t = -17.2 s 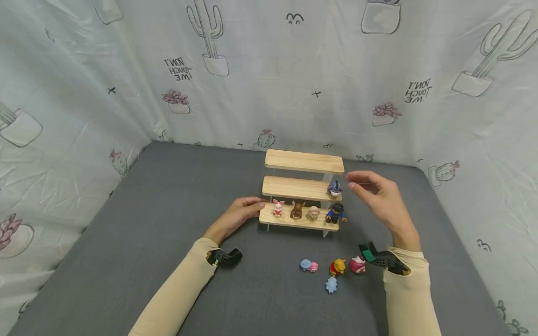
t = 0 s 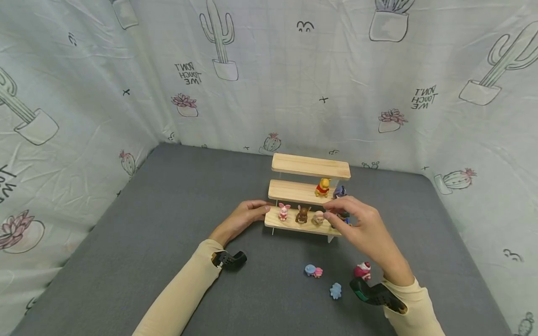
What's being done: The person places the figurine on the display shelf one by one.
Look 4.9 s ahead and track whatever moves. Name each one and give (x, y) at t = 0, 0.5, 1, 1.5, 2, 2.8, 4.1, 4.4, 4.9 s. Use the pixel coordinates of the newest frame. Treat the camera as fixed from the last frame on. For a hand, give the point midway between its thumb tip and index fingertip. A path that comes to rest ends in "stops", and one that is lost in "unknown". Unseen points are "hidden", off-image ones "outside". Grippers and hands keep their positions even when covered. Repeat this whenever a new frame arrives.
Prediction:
right hand: (324, 215) (318, 224) (314, 229) (310, 240) (306, 253) (306, 270) (307, 271) (306, 269) (306, 274)

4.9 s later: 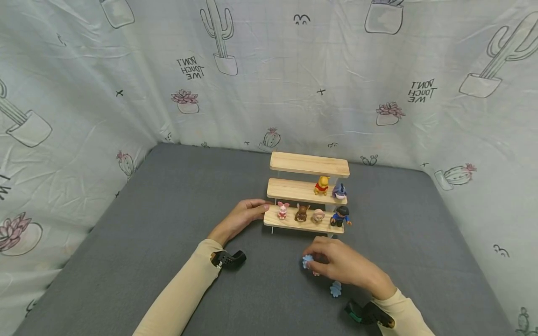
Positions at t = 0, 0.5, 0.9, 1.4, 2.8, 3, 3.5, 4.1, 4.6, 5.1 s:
small light blue figurine: (308, 261) (309, 255) (314, 247) (315, 236) (310, 195) (308, 192) (306, 188) (304, 184) stops
right hand: (302, 264) (303, 258) (311, 249) (313, 238) (307, 199) (306, 196) (304, 191) (300, 187) stops

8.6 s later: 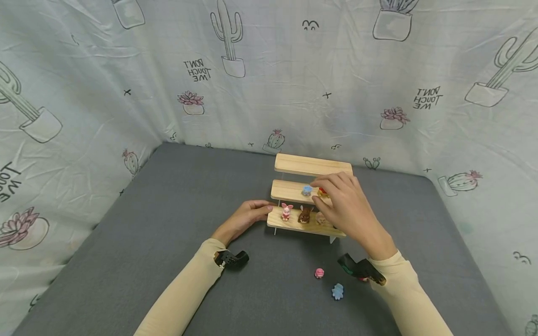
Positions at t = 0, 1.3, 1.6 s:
right hand: (310, 194) (316, 224) (317, 228)

